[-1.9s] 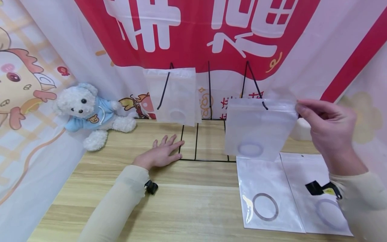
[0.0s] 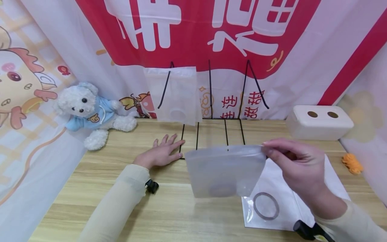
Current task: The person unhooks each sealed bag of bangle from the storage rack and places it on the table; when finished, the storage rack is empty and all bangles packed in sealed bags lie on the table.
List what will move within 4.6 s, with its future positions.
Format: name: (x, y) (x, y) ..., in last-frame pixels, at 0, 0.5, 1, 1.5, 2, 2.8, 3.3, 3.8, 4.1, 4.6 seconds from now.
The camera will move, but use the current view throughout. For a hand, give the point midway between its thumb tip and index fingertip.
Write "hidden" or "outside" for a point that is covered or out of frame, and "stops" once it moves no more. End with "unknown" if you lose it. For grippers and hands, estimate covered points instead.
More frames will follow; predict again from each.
sealed bag with purple bangle: (225, 172) (212, 170) (212, 170) (213, 182) (213, 184) stops
right hand: (263, 148) (241, 143) (236, 136) (231, 146) (230, 150) (230, 150) (235, 142) (240, 133) stops

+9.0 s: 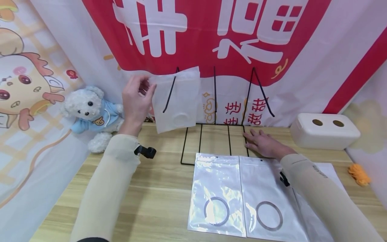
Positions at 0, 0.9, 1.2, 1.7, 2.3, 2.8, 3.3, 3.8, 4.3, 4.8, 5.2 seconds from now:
sealed bag with pale white bangle: (175, 101) (174, 105) (172, 106) (174, 110) (172, 112) (174, 117) (172, 123) (170, 128) (168, 133) (166, 139) (163, 149)
left hand: (150, 80) (152, 84) (149, 85) (146, 89) (146, 93) (145, 93) (141, 96) (138, 102) (134, 106) (131, 110) (127, 119)

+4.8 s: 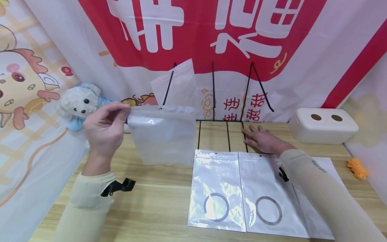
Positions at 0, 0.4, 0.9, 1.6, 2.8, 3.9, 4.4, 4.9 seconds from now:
sealed bag with pale white bangle: (164, 136) (161, 146) (159, 169) (166, 177) (167, 184) stops
left hand: (127, 108) (124, 116) (132, 134) (147, 139) (153, 149) (153, 148) (151, 144) (146, 127)

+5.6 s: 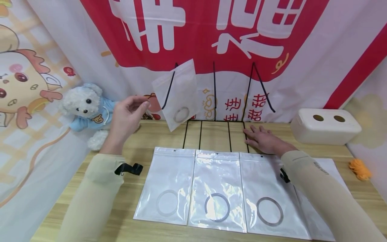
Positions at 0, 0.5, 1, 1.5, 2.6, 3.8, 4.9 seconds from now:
sealed bag with brown bangle: (177, 95) (177, 95) (177, 95) (178, 95) (178, 99) (174, 109) (170, 126)
left hand: (146, 101) (152, 88) (153, 82) (150, 81) (148, 80) (143, 88) (134, 103)

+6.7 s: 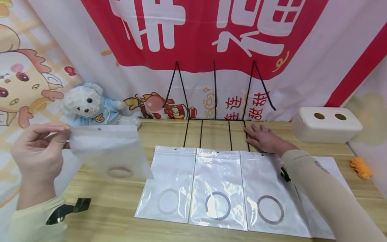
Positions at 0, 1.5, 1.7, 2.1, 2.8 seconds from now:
sealed bag with brown bangle: (110, 152) (113, 178) (116, 178) (122, 178) (126, 177)
left hand: (65, 127) (97, 140) (101, 142) (108, 146) (115, 144)

